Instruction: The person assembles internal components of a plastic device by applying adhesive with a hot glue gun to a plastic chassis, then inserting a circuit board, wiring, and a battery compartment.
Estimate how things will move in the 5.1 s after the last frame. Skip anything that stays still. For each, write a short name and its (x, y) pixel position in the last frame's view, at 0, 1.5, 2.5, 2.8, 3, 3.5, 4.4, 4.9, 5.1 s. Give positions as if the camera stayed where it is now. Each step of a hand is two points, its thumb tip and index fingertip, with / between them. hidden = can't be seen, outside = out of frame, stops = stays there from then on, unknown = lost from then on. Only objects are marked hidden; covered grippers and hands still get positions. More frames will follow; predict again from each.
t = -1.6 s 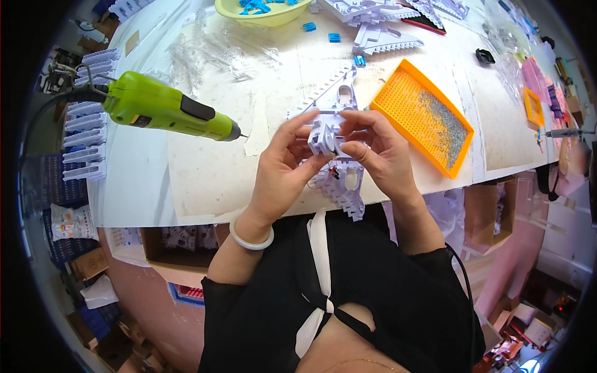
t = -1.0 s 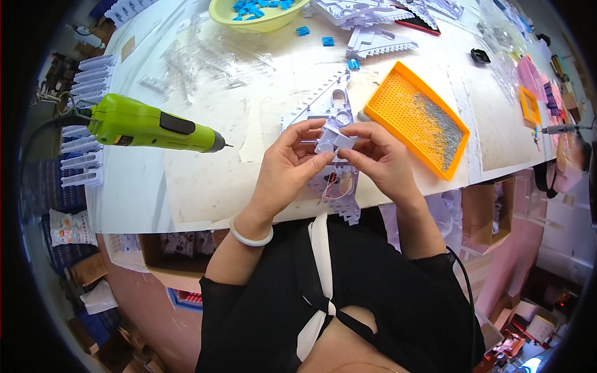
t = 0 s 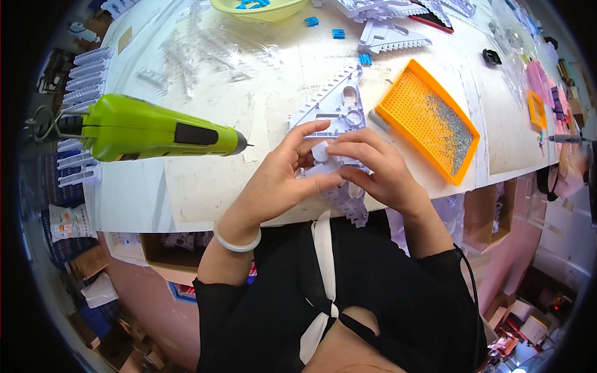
small lavender plastic insert: (323, 159) (325, 136) (323, 133) (325, 136) (321, 136) (328, 136) (323, 133) stops
left hand: (332, 170)/(329, 129) (313, 145)/(316, 137) (305, 146)/(303, 136) (309, 148)/(308, 136) (312, 152)/(306, 143) (318, 150)/(305, 123) (328, 145)/(324, 118) (328, 150)/(324, 118) (329, 150)/(323, 120)
right hand: (339, 176)/(332, 150) (340, 144)/(339, 135) (345, 136)/(342, 129) (343, 136)/(341, 127) (335, 149)/(333, 142) (340, 152)/(338, 145) (341, 138)/(340, 127) stops

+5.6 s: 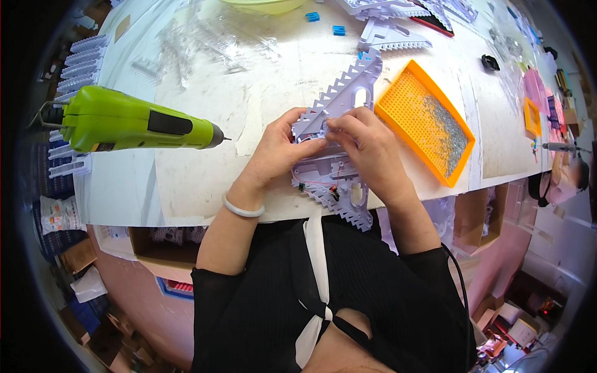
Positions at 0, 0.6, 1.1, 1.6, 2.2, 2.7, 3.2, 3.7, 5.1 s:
green electric screwdriver: (140, 123) (140, 123) (140, 123) outside (471, 59) (472, 47) (462, 46) (456, 48) (395, 112)
small lavender plastic insert: (318, 131) (323, 125) (322, 119) (322, 113) (317, 121) (321, 120) (320, 122) (320, 121) (315, 122)
lavender triangular toothed shell: (341, 99) (331, 101) (326, 93) (322, 102) (321, 103) (325, 102) (324, 103) (324, 103) (318, 98)
left hand: (324, 143)/(320, 117) (317, 139)/(311, 113) (286, 132)/(283, 112) (308, 131)/(304, 110) (310, 133)/(302, 114) (311, 132)/(304, 113) (310, 136)/(302, 115) (310, 135)/(302, 113) (324, 134)/(313, 110)
right hand: (336, 135)/(334, 123) (327, 134)/(348, 97) (204, 163)/(205, 48) (341, 15)/outside (420, 62)/(431, 46) (433, 33)/(439, 34) (425, 33)/(432, 33) (416, 38)/(424, 38) (308, 117)/(326, 102)

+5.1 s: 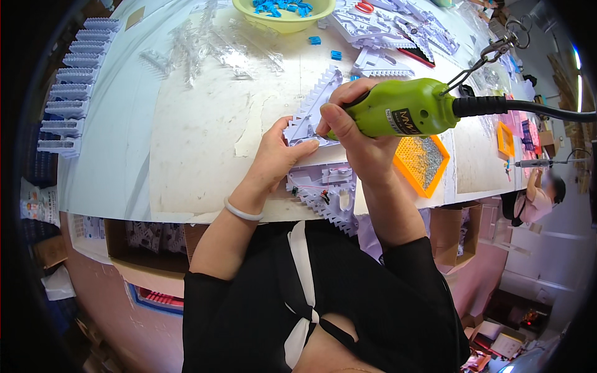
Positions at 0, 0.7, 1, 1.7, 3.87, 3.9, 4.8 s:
green electric screwdriver: (392, 110) (384, 119) (381, 107) (457, 108) (456, 103) stops
small lavender plastic insert: (309, 133) (306, 133) (309, 133) (321, 134) (311, 129) stops
lavender triangular toothed shell: (314, 112) (313, 111) (314, 111) (325, 117) (314, 114) stops
left hand: (318, 143)/(307, 123) (319, 142)/(308, 122) (319, 143)/(309, 122) (315, 147)/(307, 126) (308, 143)/(296, 123) stops
right hand: (321, 113)/(337, 103) (311, 120)/(329, 104) (313, 110)/(330, 98) (403, 100)/(411, 87) (427, 88)/(432, 88) (427, 87)/(431, 88) (422, 92)/(427, 92)

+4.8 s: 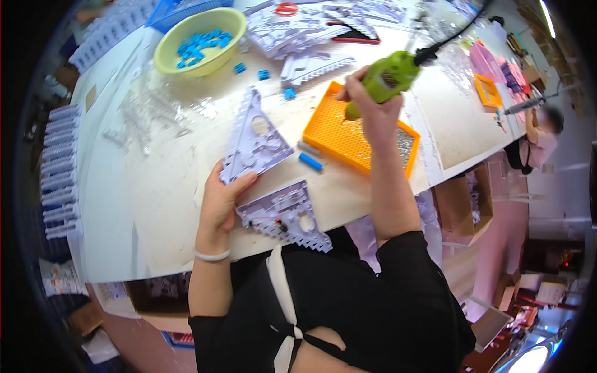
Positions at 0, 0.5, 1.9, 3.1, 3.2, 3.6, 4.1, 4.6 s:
green electric screwdriver: (384, 81) (334, 136) (291, 141) (282, 127) (280, 122) (242, 93) (118, 204) (118, 204)
small lavender plastic insert: (256, 159) (254, 160) (255, 161) (254, 161) (254, 161) (261, 165) (273, 177) (273, 177)
lavender triangular toothed shell: (254, 142) (248, 146) (246, 147) (244, 146) (244, 145) (252, 163) (263, 155) (263, 155)
left hand: (253, 175)/(241, 157) (260, 174)/(247, 157) (262, 172)/(250, 155) (262, 171)/(249, 154) (263, 173)/(250, 156) (262, 177)/(254, 156) (234, 184)/(218, 158) outside
right hand: (347, 81)/(353, 78) (287, 124)/(295, 123) (259, 142)/(265, 134) (247, 138)/(254, 140) (247, 138)/(253, 141) (201, 134)/(210, 116) (313, 137)/(313, 122) (361, 163)/(361, 156)

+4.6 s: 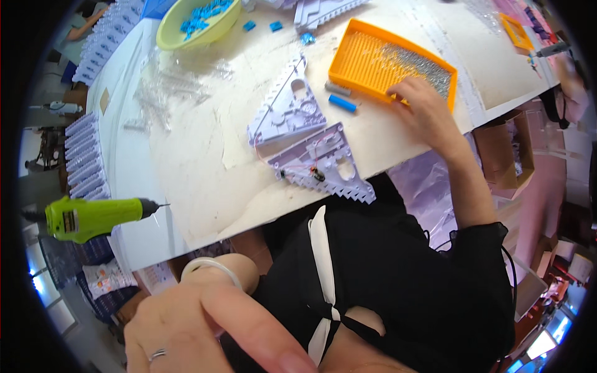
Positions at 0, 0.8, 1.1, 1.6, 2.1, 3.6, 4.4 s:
small black speaker with wired circuit board: (318, 174) (325, 165) (343, 134) (343, 95) (322, 97) (313, 102) (315, 101)
right hand: (397, 103)/(396, 95) (335, 171)/(320, 154) (351, 133)/(341, 122) (351, 96)/(343, 94) (330, 96)/(324, 94) (322, 103)/(321, 93) (321, 103)/(319, 94)

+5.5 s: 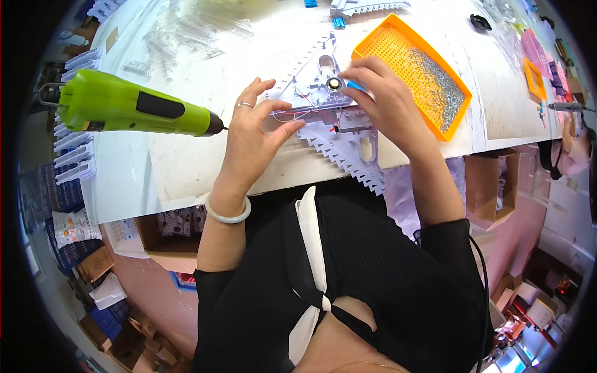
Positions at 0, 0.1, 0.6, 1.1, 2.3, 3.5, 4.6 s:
left hand: (298, 127)/(287, 110) (298, 128)/(292, 109) (311, 123)/(297, 100) (319, 122)/(318, 87) (331, 100)/(328, 100) (318, 115)/(314, 109) (318, 92)/(326, 83)
right hand: (347, 91)/(348, 80) (361, 110)/(363, 98) (347, 138)/(349, 129) (351, 124)/(352, 112) (351, 93)/(352, 92) (367, 99)/(359, 88) (343, 100)/(344, 92)

